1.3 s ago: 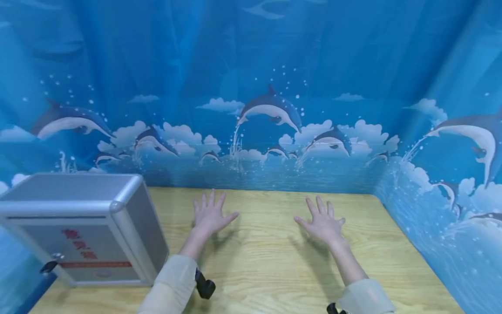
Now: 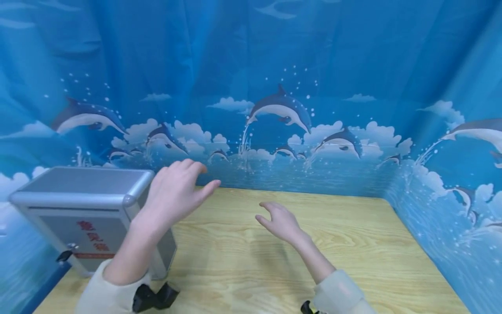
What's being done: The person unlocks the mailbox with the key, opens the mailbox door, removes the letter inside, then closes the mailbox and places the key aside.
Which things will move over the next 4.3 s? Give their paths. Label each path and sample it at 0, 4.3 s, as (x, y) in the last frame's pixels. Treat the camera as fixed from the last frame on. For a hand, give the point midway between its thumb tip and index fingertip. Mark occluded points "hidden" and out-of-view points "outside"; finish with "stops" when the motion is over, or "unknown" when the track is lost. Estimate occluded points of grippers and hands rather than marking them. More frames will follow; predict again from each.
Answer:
right hand: (257, 209) (145, 218)

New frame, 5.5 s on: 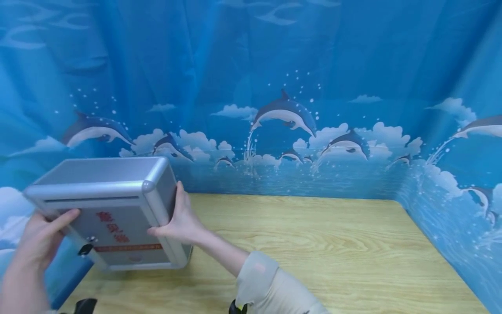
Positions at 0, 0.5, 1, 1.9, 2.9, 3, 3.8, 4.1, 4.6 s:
silver metal mailbox: (112, 215) (134, 203) (157, 194) (209, 188) (258, 187) (263, 186) (284, 192) stops
left hand: (74, 195) (98, 179) (122, 168) (175, 164) (227, 164) (233, 165) (256, 170) (259, 172) (261, 172)
right hand: (162, 203) (180, 191) (198, 182) (248, 176) (292, 179) (296, 180) (315, 186) stops

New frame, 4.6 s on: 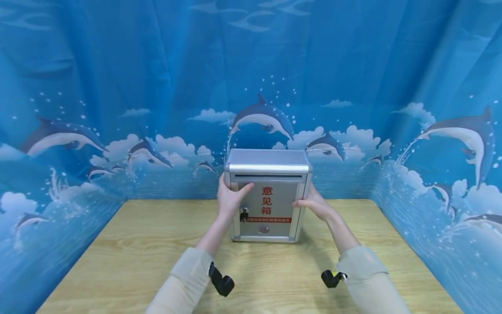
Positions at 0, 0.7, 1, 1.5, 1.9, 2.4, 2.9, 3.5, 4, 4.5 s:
left hand: (239, 176) (240, 177) (239, 180) (232, 181) (225, 174) (235, 164) (251, 169) stops
right hand: (296, 189) (296, 190) (298, 192) (304, 194) (307, 208) (287, 226) (263, 227) (244, 220) stops

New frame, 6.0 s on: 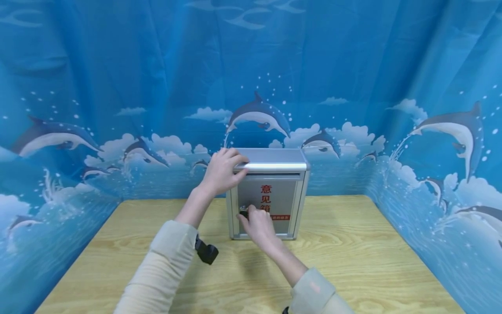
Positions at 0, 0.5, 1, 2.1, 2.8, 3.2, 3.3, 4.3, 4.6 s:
black-headed key: (245, 214) (245, 212) (246, 212) (247, 213) (248, 213) (250, 219) (251, 222) (271, 246) (283, 252)
right hand: (241, 216) (241, 218) (239, 215) (242, 218) (242, 215) (244, 225) (244, 227) (268, 248) (281, 252)

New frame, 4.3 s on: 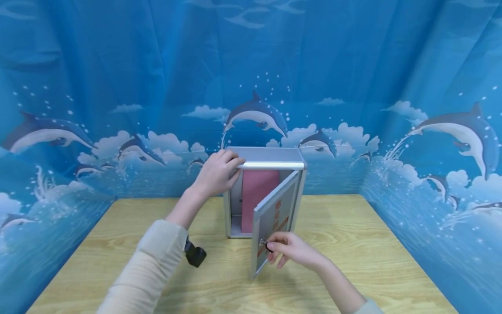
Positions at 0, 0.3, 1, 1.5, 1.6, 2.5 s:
black-headed key: (267, 246) (280, 252) (313, 256) hidden hidden hidden
left hand: (243, 167) (244, 167) (259, 194) (249, 189) (248, 191) (247, 194)
right hand: (265, 248) (278, 253) (309, 254) (327, 249) (328, 247) (335, 242)

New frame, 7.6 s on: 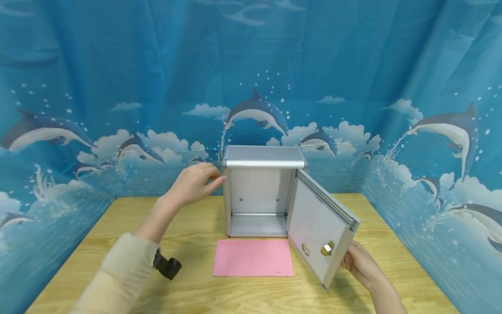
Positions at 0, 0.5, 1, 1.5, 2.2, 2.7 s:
black-headed key: hidden hidden hidden hidden (299, 257) (284, 253)
left hand: (222, 182) (236, 162) (242, 164) stops

